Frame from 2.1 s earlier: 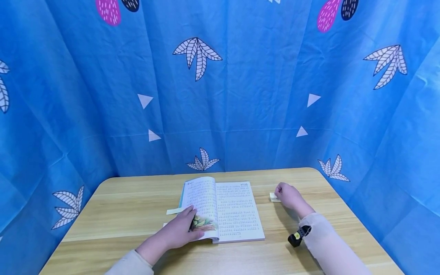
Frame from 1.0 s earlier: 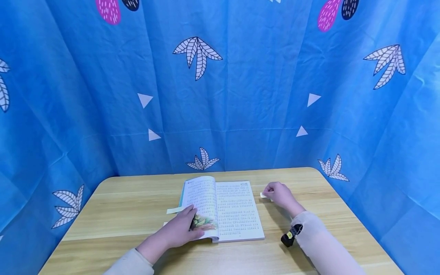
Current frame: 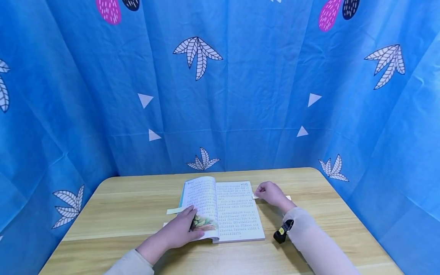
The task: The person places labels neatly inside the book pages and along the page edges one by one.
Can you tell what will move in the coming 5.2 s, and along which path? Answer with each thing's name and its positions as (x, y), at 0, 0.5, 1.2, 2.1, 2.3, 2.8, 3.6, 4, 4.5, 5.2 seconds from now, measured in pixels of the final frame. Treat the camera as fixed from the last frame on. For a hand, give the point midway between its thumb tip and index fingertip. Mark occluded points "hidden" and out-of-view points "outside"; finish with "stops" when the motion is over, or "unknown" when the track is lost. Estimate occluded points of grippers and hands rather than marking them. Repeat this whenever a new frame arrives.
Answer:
right hand: (254, 196) (252, 196) (252, 197) (250, 188) (251, 184) (250, 186) (251, 184) (251, 184) (253, 185) (261, 185)

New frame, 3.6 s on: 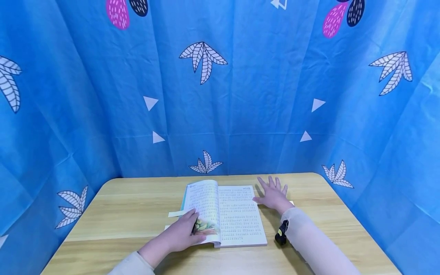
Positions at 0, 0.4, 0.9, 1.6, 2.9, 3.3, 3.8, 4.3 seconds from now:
right hand: (254, 188) (254, 188) (256, 189) (264, 189) (276, 200) (276, 203) stops

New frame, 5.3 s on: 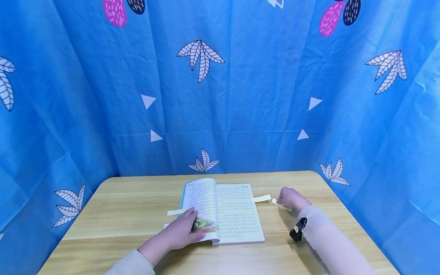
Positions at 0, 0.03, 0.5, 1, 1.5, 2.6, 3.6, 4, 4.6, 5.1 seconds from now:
pale yellow sticky label: (278, 202) (278, 203) (277, 203) (277, 204) (277, 204) (274, 207) (265, 208) (262, 209) stops
right hand: (278, 204) (278, 204) (277, 203) (276, 203) (276, 204) (269, 207) (260, 208) (257, 209) stops

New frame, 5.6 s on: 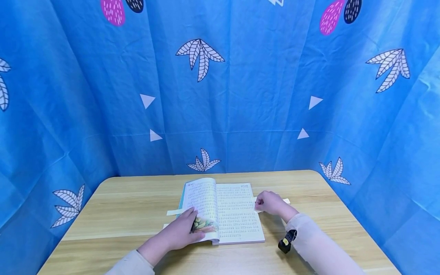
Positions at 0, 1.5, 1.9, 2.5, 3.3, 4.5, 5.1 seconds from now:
right hand: (254, 210) (250, 199) (251, 195) stops

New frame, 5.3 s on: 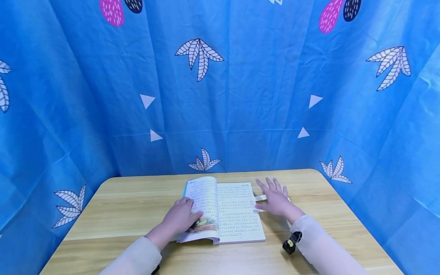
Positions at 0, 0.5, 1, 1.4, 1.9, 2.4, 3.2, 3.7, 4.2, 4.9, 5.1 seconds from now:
paperback book with teal cover: (222, 212) (222, 211) (221, 211) (220, 211) (221, 210) (223, 210) (229, 210) (234, 210) stops
left hand: (194, 207) (186, 199) (183, 200) (184, 199) (184, 196) (185, 195) (203, 191) (214, 189) (229, 189) (246, 194) (251, 200)
right hand: (254, 193) (256, 191) (257, 191) (259, 191) (260, 190) (261, 189) stops

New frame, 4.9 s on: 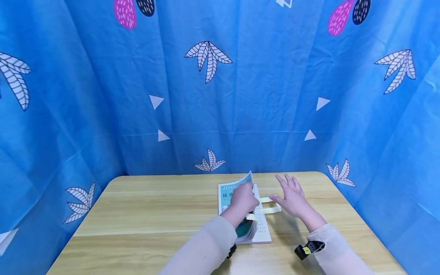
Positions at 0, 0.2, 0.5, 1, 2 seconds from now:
left hand: (252, 195) (257, 201) (260, 203) (263, 205) unknown

